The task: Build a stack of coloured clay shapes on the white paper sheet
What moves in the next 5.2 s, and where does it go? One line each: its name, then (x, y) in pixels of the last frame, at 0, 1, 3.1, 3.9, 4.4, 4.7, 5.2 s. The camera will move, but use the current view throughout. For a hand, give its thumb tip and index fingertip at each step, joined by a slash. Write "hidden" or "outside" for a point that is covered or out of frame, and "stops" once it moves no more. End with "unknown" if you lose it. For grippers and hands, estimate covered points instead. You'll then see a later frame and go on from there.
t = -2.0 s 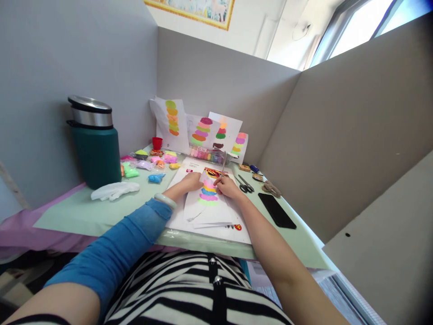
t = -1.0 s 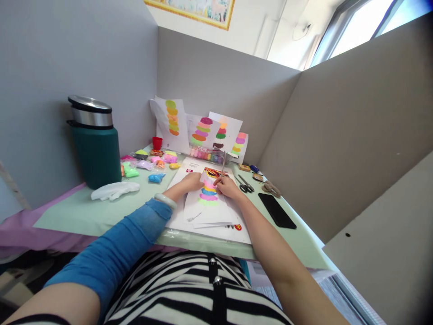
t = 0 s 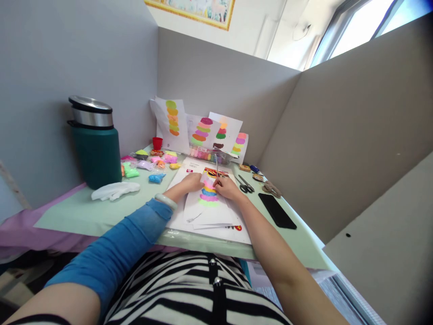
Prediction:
slim grey clay sculpting tool: (217, 167) (214, 168) (226, 173) stops

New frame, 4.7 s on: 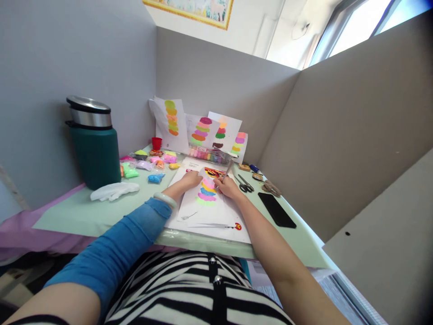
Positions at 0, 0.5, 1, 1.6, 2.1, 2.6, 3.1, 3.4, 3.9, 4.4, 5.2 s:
slim grey clay sculpting tool: (227, 172) (227, 172) (230, 171) (235, 179) (236, 180) (242, 179) (243, 176) (244, 177) (241, 182) (239, 182) (236, 183)
left hand: (201, 178)/(198, 177) (202, 174)/(198, 176) (202, 170)/(199, 175) (204, 171)/(199, 176) (207, 171)/(201, 176) (205, 168)/(199, 173) (205, 167)/(199, 170) (206, 173)/(199, 174) (204, 181)/(199, 178) unknown
right hand: (214, 180)/(215, 187) (215, 180)/(216, 188) (216, 177)/(215, 185) (221, 174)/(217, 175) (224, 170)/(219, 172) (234, 165)/(229, 167) (225, 168)/(219, 172) (229, 168)/(224, 172) (229, 170)/(227, 176) (219, 174)/(218, 181) (215, 177)/(216, 182)

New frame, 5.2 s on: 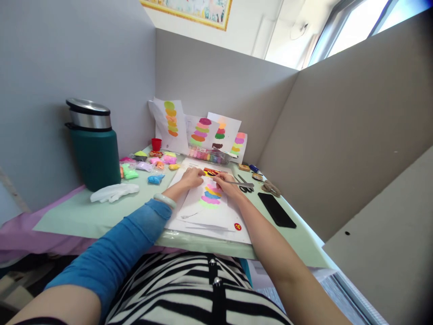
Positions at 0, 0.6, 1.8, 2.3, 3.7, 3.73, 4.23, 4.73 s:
slim grey clay sculpting tool: (236, 183) (238, 184) (234, 174) (232, 176) stops
left hand: (201, 179)/(204, 175) (209, 180)/(209, 180) (199, 178)/(194, 172) (199, 183)/(196, 175) (204, 185)/(197, 178) stops
right hand: (214, 177)/(216, 182) (212, 177)/(217, 187) (224, 176)/(223, 180) (221, 179)/(220, 183) (215, 182)/(218, 189) stops

